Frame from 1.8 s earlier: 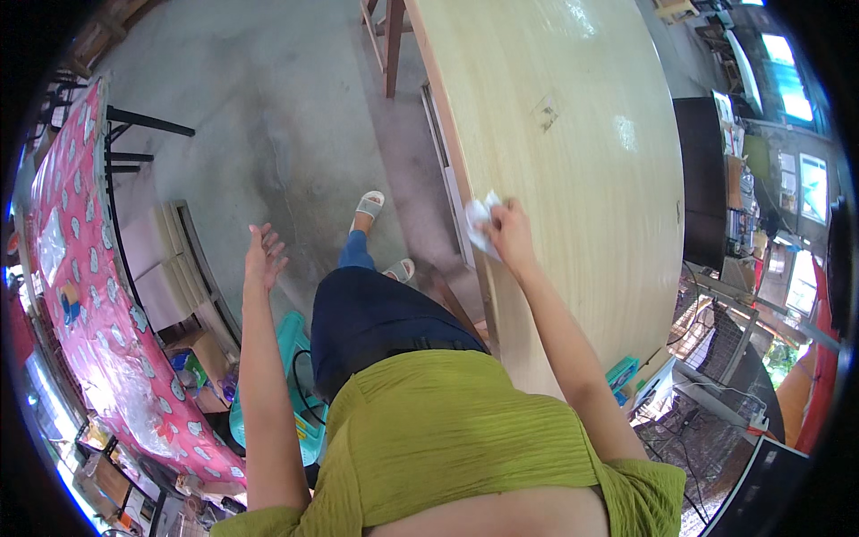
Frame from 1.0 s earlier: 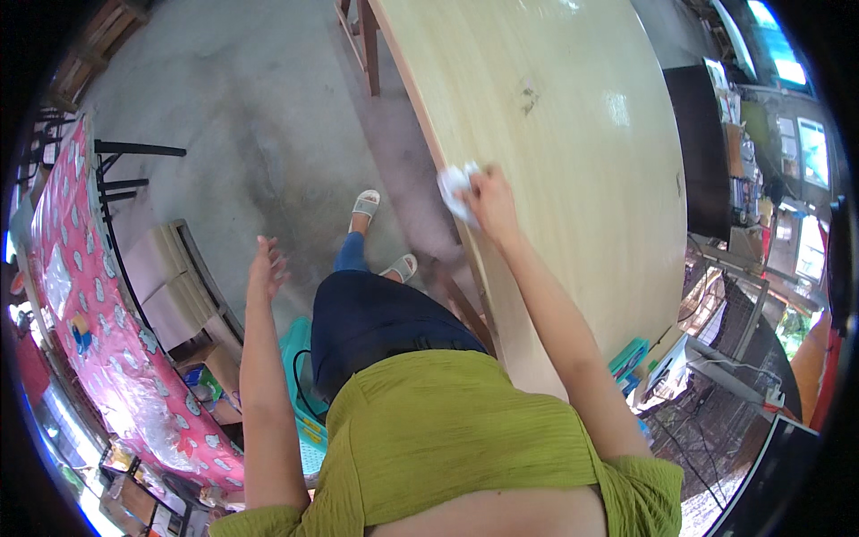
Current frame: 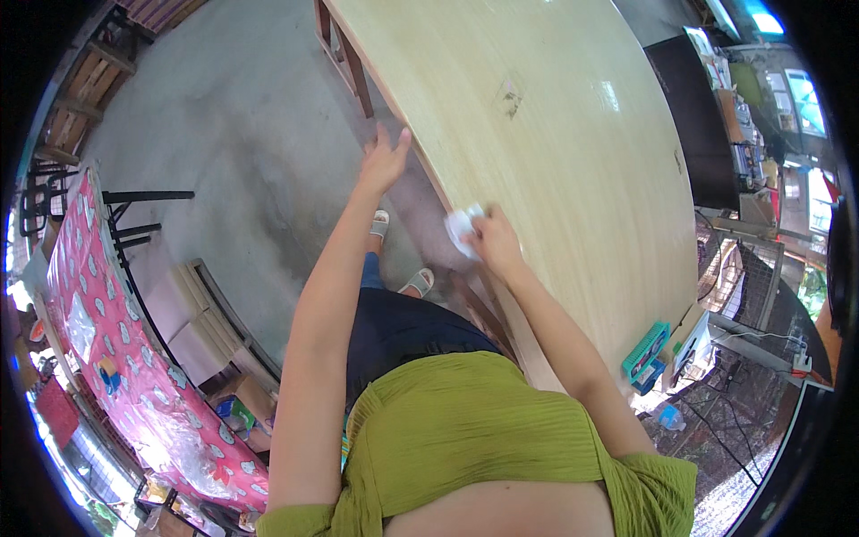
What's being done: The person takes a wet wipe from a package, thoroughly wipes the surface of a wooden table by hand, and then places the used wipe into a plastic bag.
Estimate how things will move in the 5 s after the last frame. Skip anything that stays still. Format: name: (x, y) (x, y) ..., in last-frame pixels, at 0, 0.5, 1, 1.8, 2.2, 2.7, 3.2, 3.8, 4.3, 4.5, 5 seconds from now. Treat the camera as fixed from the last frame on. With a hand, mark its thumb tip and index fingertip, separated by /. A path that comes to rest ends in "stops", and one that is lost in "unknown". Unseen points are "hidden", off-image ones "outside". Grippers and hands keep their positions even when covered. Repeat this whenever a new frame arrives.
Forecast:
white wet wipe: (463, 230) (470, 224) (450, 177) (564, 259) (524, 223) (507, 81) (555, 358) (588, 266) (547, 280) (580, 331) (657, 308)
left hand: (414, 135)/(378, 125) (444, 121)/(391, 122) (449, 127)/(390, 126) (437, 119)/(387, 108) (400, 121)/(433, 128) (404, 126)/(433, 134) (405, 114)/(431, 124) (412, 114)/(440, 127) (416, 119)/(427, 130) (425, 120)/(430, 128) (436, 110)/(407, 127)
right hand: (461, 235)/(472, 227) (469, 222)/(478, 218) (453, 197)/(467, 190) (604, 275)/(615, 262) (485, 239)/(502, 199) (466, 88)/(493, 59) (524, 351)/(560, 338) (558, 246)/(594, 247) (505, 276)/(545, 258) (555, 316)/(589, 315) (645, 285)/(662, 294)

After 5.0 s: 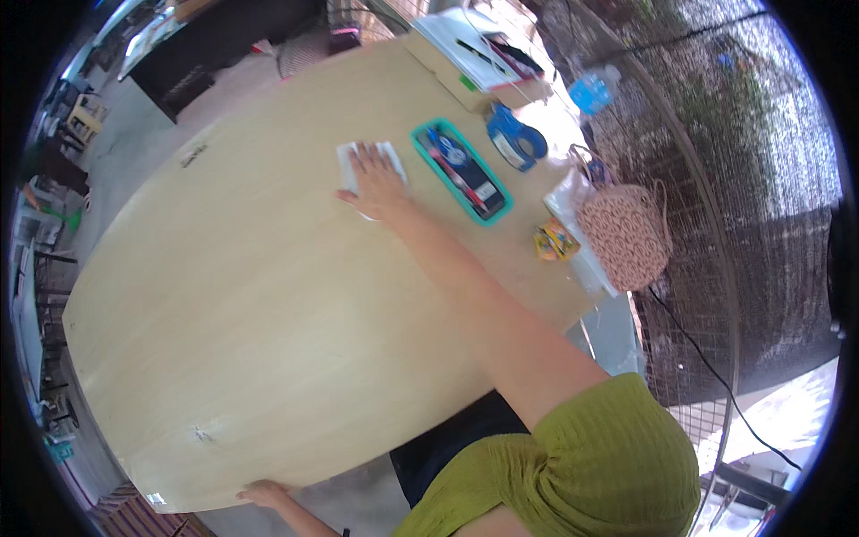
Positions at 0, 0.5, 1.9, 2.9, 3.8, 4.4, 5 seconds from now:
white wet wipe: (370, 172) (537, 289) (555, 317) (536, 344) (559, 323) (543, 324) (523, 345)
left hand: (235, 492)/(254, 485) (236, 470)/(241, 492) (405, 312)/(367, 277) unknown
right hand: (338, 205)/(353, 157) (509, 314)/(525, 268) (520, 314)/(563, 294) (509, 355)/(542, 315) (511, 338)/(498, 301) (510, 317)/(503, 281) (480, 356)/(462, 318)

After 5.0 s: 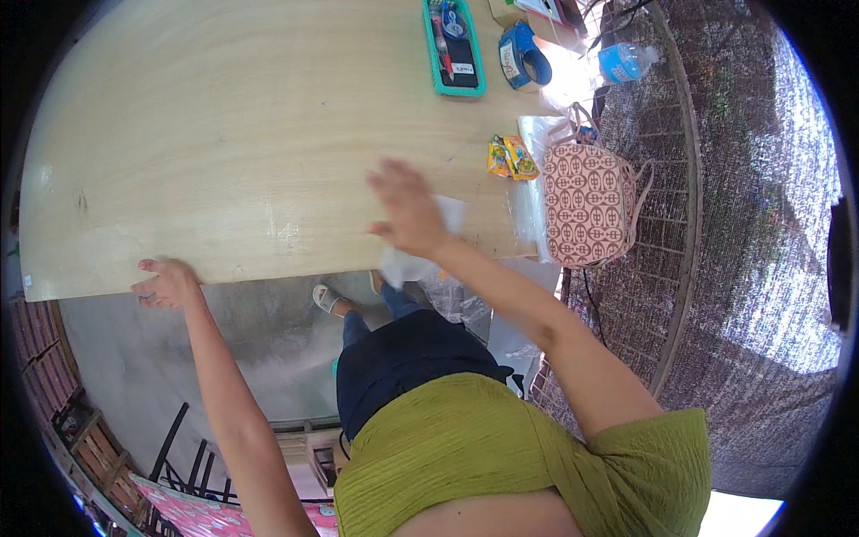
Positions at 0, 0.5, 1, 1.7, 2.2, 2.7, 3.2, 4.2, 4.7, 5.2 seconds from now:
white wet wipe: (419, 242) (462, 239) (433, 245) (391, 245) (418, 235) (435, 205) (397, 233) (444, 244) (489, 225) (467, 228)
left hand: (139, 257)/(133, 290) (140, 257)/(133, 291) (140, 255)/(131, 289) (140, 263)/(132, 295) (142, 255)/(124, 282) (227, 111)/(305, 112) (392, 182)/(406, 195) (376, 141)/(447, 186) (264, 137)/(301, 142) (244, 152)/(279, 154)
right hand: (365, 231)/(370, 176) (412, 221)/(420, 174) (376, 227)/(385, 176) (372, 244)/(366, 193) (425, 161)/(437, 131) (396, 233)/(409, 204) (433, 239)/(431, 213) (474, 255)/(464, 225) (476, 246)/(480, 245) (456, 237)/(465, 234)

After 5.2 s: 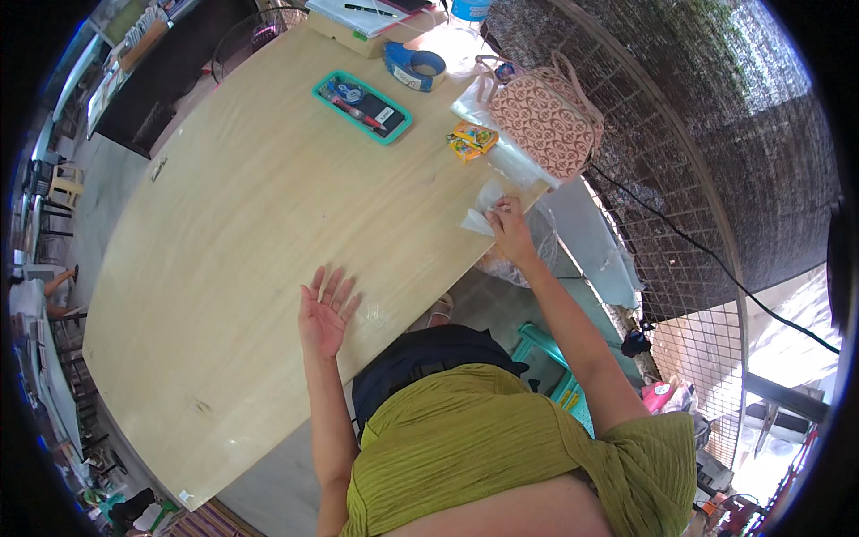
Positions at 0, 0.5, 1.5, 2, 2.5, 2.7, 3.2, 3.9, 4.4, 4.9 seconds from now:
white wet wipe: (483, 212) (478, 228) (494, 219) (492, 214) (480, 220) (502, 208) (500, 204) (501, 203) (478, 217) (487, 202)
left hand: (299, 287)/(322, 270) (286, 297)/(309, 278) (267, 325)/(281, 306) (319, 309)/(289, 297) (342, 309)/(302, 289) stops
right hand: (481, 224)/(486, 217) (484, 223)/(491, 217) (494, 219)/(500, 213) (492, 216)/(499, 212) (493, 221)/(497, 216) (500, 214)/(505, 209) (500, 211)/(504, 207) (504, 208)/(507, 203) (490, 214)/(494, 210) (487, 210)/(491, 206)

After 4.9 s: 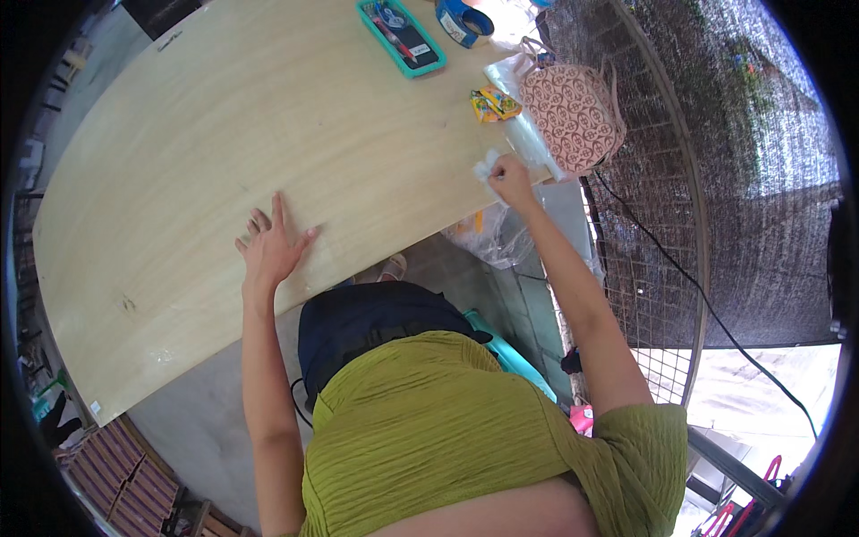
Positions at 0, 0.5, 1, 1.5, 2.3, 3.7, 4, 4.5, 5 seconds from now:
white wet wipe: (487, 170) (497, 188) hidden hidden hidden (126, 451) (130, 449) (131, 449) (138, 449)
left hand: (313, 232)/(274, 194) (321, 229)/(280, 192) (279, 234)/(234, 210) (231, 282)/(198, 314) (236, 286)/(195, 313) (197, 493)/(205, 488) (228, 500)/(241, 498) (193, 523)/(200, 521) (197, 520)/(205, 519)
right hand: (484, 179)/(490, 176) (506, 188)/(511, 186) (501, 177)/(500, 172) (306, 222)/(300, 216) (233, 380)/(227, 377) (116, 449)/(115, 445) (129, 454)/(126, 446) (131, 453)/(129, 448) (136, 451)/(134, 448)

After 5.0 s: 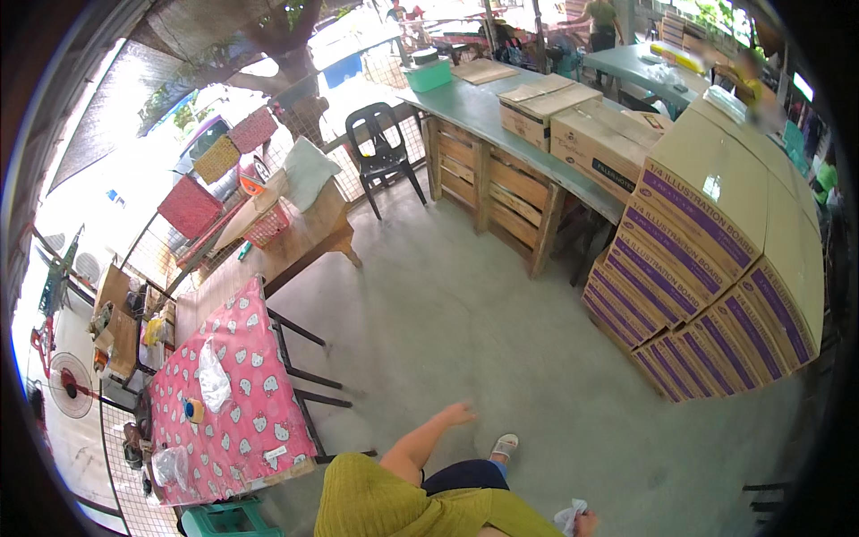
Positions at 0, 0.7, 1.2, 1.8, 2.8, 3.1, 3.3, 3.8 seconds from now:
white wet wipe: (569, 517) outside outside outside outside hidden hidden hidden
left hand: (474, 419)/(467, 409) (455, 494)/(456, 482) (355, 533)/(351, 525) outside/(323, 527) outside outside outside unknown
right hand: (578, 511)/(582, 511) outside outside outside outside unknown

